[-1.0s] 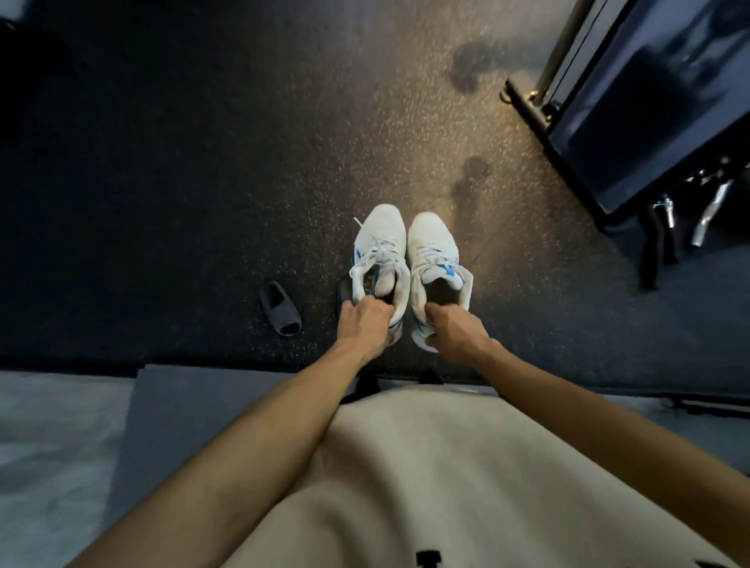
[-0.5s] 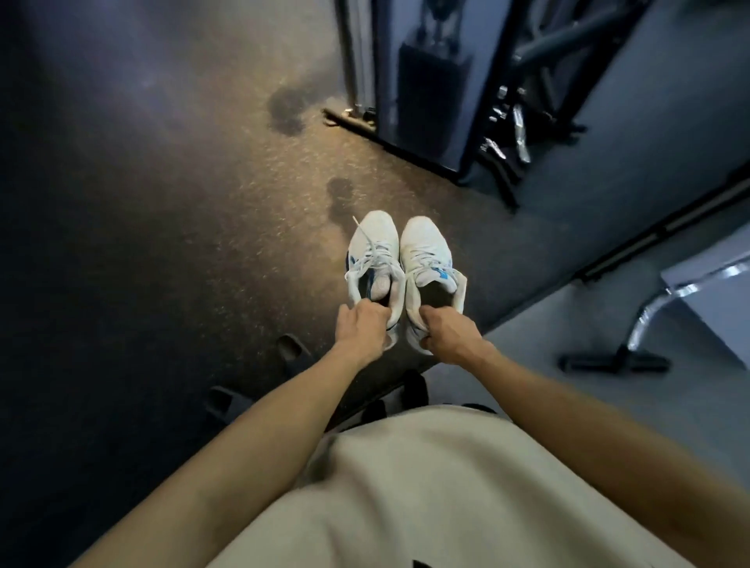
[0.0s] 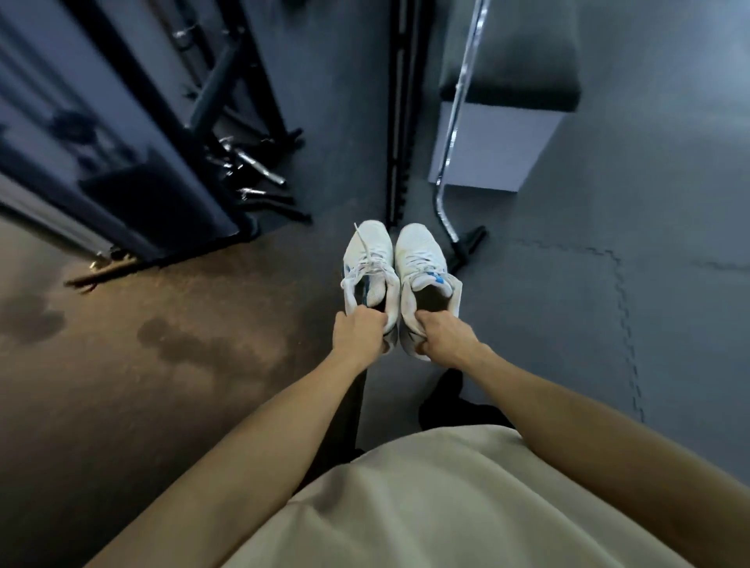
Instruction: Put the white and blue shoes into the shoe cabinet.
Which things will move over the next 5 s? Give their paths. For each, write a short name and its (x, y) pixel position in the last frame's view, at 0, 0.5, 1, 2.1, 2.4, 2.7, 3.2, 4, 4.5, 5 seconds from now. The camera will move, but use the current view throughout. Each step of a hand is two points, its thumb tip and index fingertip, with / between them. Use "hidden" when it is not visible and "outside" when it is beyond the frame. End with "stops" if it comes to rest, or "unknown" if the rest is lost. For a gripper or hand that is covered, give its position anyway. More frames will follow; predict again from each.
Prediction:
white and blue sneaker: (370, 280) (564, 193) (642, 111) outside outside outside outside outside outside outside
white and blue sneaker: (425, 285) (616, 214) (699, 133) outside outside outside outside outside outside outside
left hand: (393, 335)/(388, 332) (555, 241)/(552, 237) (633, 147)/(633, 142) outside outside outside outside outside outside outside
right hand: (424, 340)/(428, 330) (588, 262)/(594, 253) (672, 163)/(675, 158) outside outside outside outside outside outside outside

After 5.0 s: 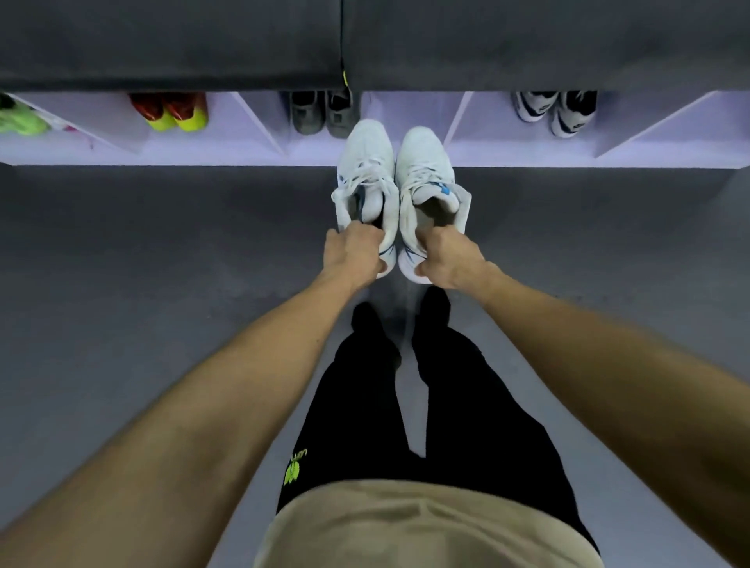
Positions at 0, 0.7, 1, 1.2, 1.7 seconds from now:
white and blue sneaker: (366, 192) (380, 154) (385, 126) (386, 113) (388, 91)
white and blue sneaker: (430, 198) (416, 160) (420, 133) (420, 117) (420, 93)
left hand: (386, 261)/(377, 255) (391, 193)/(386, 185) (392, 162)/(388, 153) (392, 148)/(388, 138) (396, 120)/(393, 100)
right hand: (425, 265)/(426, 254) (414, 193)/(412, 188) (414, 164)/(411, 158) (411, 145)/(410, 132) (413, 115)/(414, 103)

